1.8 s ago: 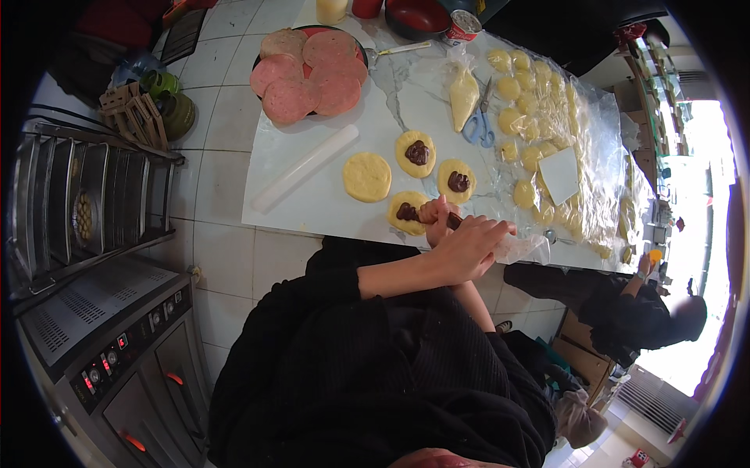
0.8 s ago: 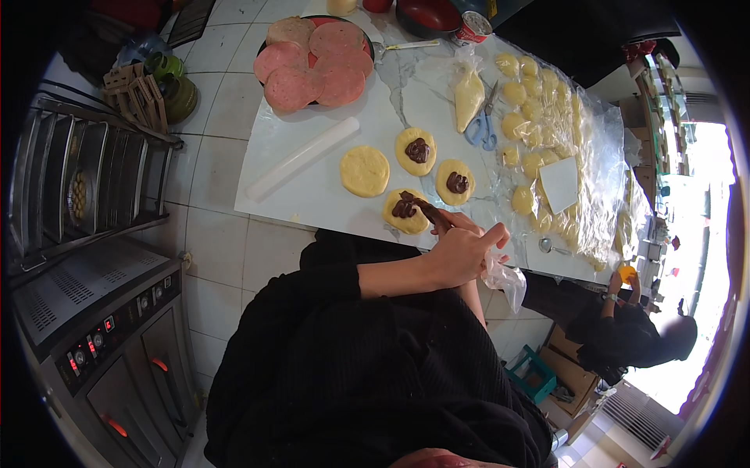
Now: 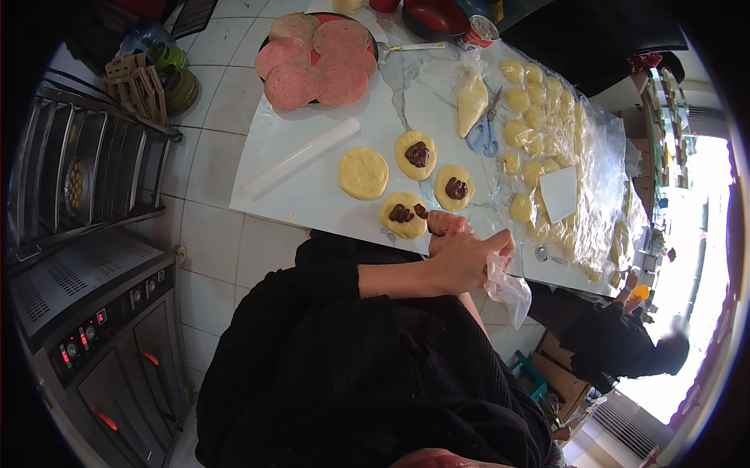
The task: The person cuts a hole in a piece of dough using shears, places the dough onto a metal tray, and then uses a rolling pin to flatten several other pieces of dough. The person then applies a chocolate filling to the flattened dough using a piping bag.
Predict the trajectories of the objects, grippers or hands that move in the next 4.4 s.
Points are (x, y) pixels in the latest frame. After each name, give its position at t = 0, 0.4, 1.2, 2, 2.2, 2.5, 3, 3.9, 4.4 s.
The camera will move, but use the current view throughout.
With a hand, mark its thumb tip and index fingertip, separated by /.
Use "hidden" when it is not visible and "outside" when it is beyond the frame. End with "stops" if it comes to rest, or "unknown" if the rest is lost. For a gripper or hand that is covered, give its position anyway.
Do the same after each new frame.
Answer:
clear piping bag of chocolate filling: (490, 271) (490, 274) (498, 268) (451, 237) (447, 236) (449, 239) (454, 245) (459, 257) (456, 256)
left hand: (499, 269)/(501, 250) (491, 285)/(497, 267) (492, 258)/(496, 246) (497, 277)/(499, 263) (499, 274)/(499, 263) (499, 275)/(507, 260) (504, 281)/(507, 265) (502, 296)/(507, 276) (504, 297)/(508, 278)
right hand: (439, 220)/(438, 227) (448, 220)/(438, 240) (450, 225)/(453, 237) (435, 231)/(432, 219) (432, 229)/(429, 216) (430, 228)/(426, 217) (452, 224)/(438, 237) (473, 160)/(481, 150) (420, 227)/(427, 240)

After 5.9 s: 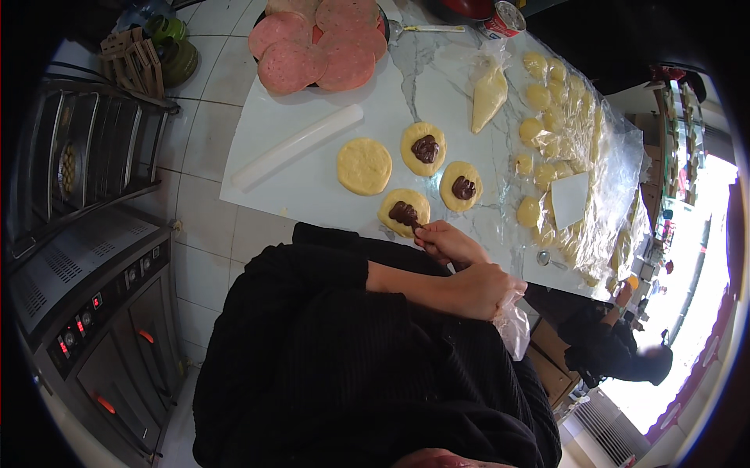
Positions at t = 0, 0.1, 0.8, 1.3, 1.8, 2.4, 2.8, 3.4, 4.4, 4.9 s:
clear piping bag of chocolate filling: (452, 266) (453, 267) (454, 262) (461, 258) (532, 312) (566, 317) (531, 366) (444, 416) (440, 418) (472, 331)
left hand: (502, 312)/(511, 299) (507, 310)/(516, 295) (501, 303)/(517, 287) (510, 298)/(525, 283) (533, 340)/(550, 310) (564, 320)/(562, 304) (524, 366)/(540, 360) (453, 413)/(454, 409) (445, 422)/(443, 418) (438, 351)/(450, 334)
right hand: (417, 229)/(424, 245) (419, 230)/(426, 247) (421, 222)/(426, 236) (430, 224)/(435, 247) (505, 248)/(468, 254) (578, 362)/(579, 316) (537, 370)/(534, 365) (444, 418)/(448, 415) (455, 403)/(452, 395) (480, 338)/(465, 333)

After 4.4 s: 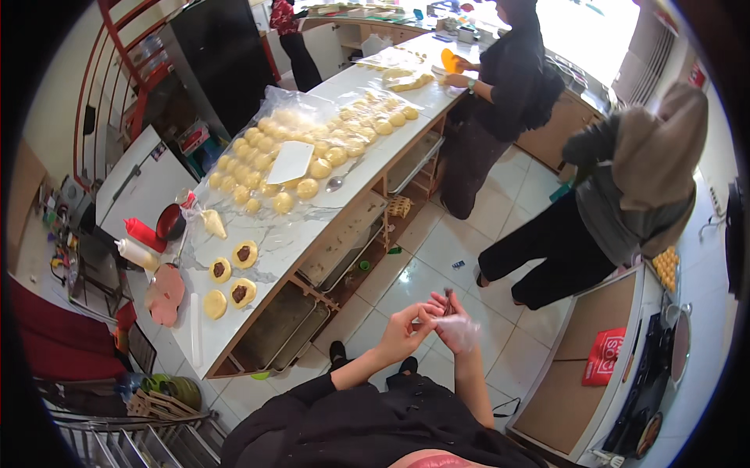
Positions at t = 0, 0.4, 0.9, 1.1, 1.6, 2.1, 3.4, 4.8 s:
clear piping bag of chocolate filling: (451, 323) (286, 276) (214, 274) (219, 263) (209, 269) (211, 256) (226, 278) (230, 280)
left hand: (432, 320)/(426, 321) (300, 307)/(304, 293) (220, 281)/(231, 276) (221, 270)/(231, 266) (214, 277)/(221, 280) (214, 266)/(220, 272) (223, 282)/(228, 288) (229, 282)/(237, 286)
right hand: (455, 297)/(435, 299) (280, 271)/(277, 282) (211, 273)/(210, 282) (214, 264)/(212, 269) (206, 263)/(207, 266) (208, 241)/(207, 244) (209, 262)/(212, 265) (214, 270)/(218, 280)

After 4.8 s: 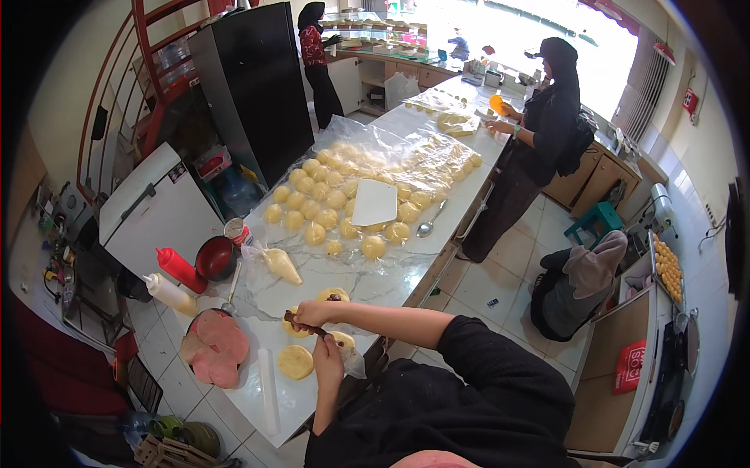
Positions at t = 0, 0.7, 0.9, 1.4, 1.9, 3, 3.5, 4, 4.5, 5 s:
clear piping bag of chocolate filling: (321, 332) (337, 327) (333, 331) (335, 324) (330, 337) (333, 341) (336, 339) (344, 340) (350, 340) (399, 342)
left hand: (328, 336)/(333, 339) (345, 330)/(348, 335) (346, 332)/(347, 334) (351, 329)/(352, 335) (348, 337)/(352, 345) (344, 343)/(350, 351) (346, 348)/(350, 355) (352, 350)/(354, 356) (356, 351)/(356, 356) (408, 368)/(402, 367)
right hand: (294, 321)/(300, 332) (296, 325)/(303, 331) (298, 327)/(299, 332) (304, 325)/(311, 329) (303, 348)/(307, 350) (299, 345)/(307, 346) (300, 345)/(307, 341) (302, 344)/(309, 340) (305, 343)/(312, 339) (391, 313)/(376, 305)

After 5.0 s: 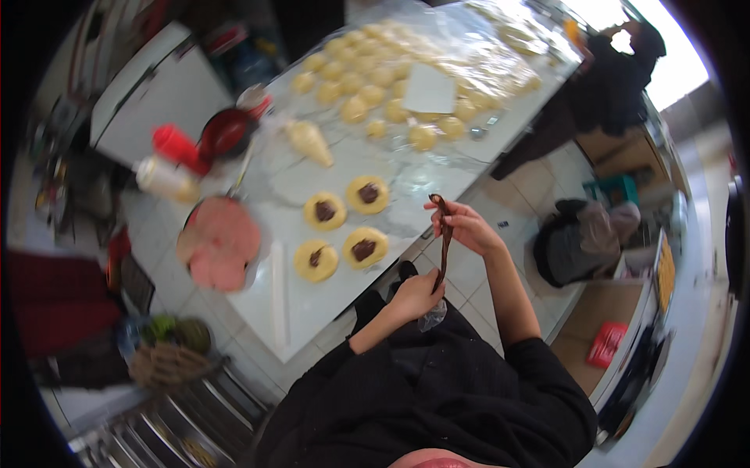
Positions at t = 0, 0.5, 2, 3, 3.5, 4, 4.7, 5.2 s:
clear piping bag of chocolate filling: (444, 255) (531, 257) (638, 196) (656, 161) (652, 147) (650, 147) (650, 143) (645, 131)
left hand: (446, 285)/(436, 282) (526, 268)/(527, 256) (646, 156)/(645, 167) (668, 93)/(678, 110) (666, 88)/(667, 98) (669, 96)/(670, 104) (672, 113)/(665, 120) (650, 115)/(647, 117)
right hand: (448, 221)/(429, 208) (530, 279)/(540, 261) (639, 200)/(637, 200) (659, 164)/(657, 163) (655, 151)/(654, 150) (653, 150)/(651, 148) (653, 146)/(652, 145) (648, 133)/(646, 132)

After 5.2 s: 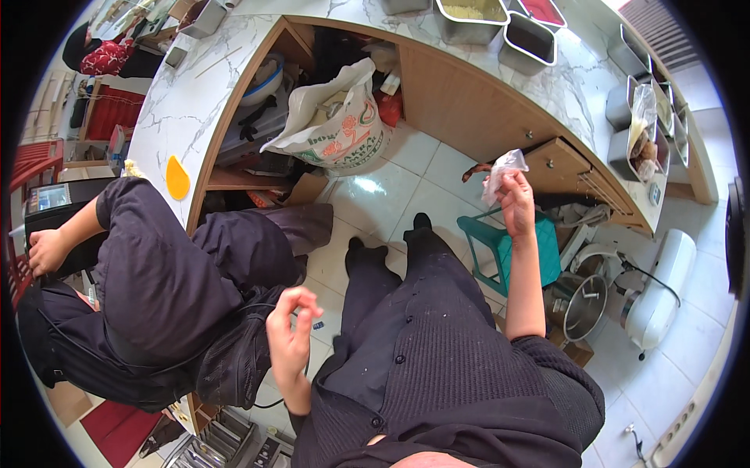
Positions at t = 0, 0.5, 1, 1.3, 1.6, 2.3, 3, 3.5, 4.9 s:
clear piping bag of chocolate filling: (497, 173) (454, 139) (460, 102) (472, 99) (478, 98) (503, 118) (563, 178) (557, 164) (580, 253)
left hand: (309, 303)/(313, 295) (450, 150)/(451, 142) (451, 93)/(458, 97) (456, 87)/(463, 89) (472, 87)/(477, 87) (476, 114)/(480, 112) (545, 136)/(556, 141) (545, 129)/(557, 136) (608, 230)/(602, 249)
right hand: (507, 177)/(504, 175) (455, 153)/(464, 155) (484, 106)/(485, 109) (494, 102)/(490, 99) (497, 100)/(484, 101) (520, 138)/(515, 136) (572, 210)/(572, 194) (570, 196)/(566, 182) (567, 287)/(584, 275)

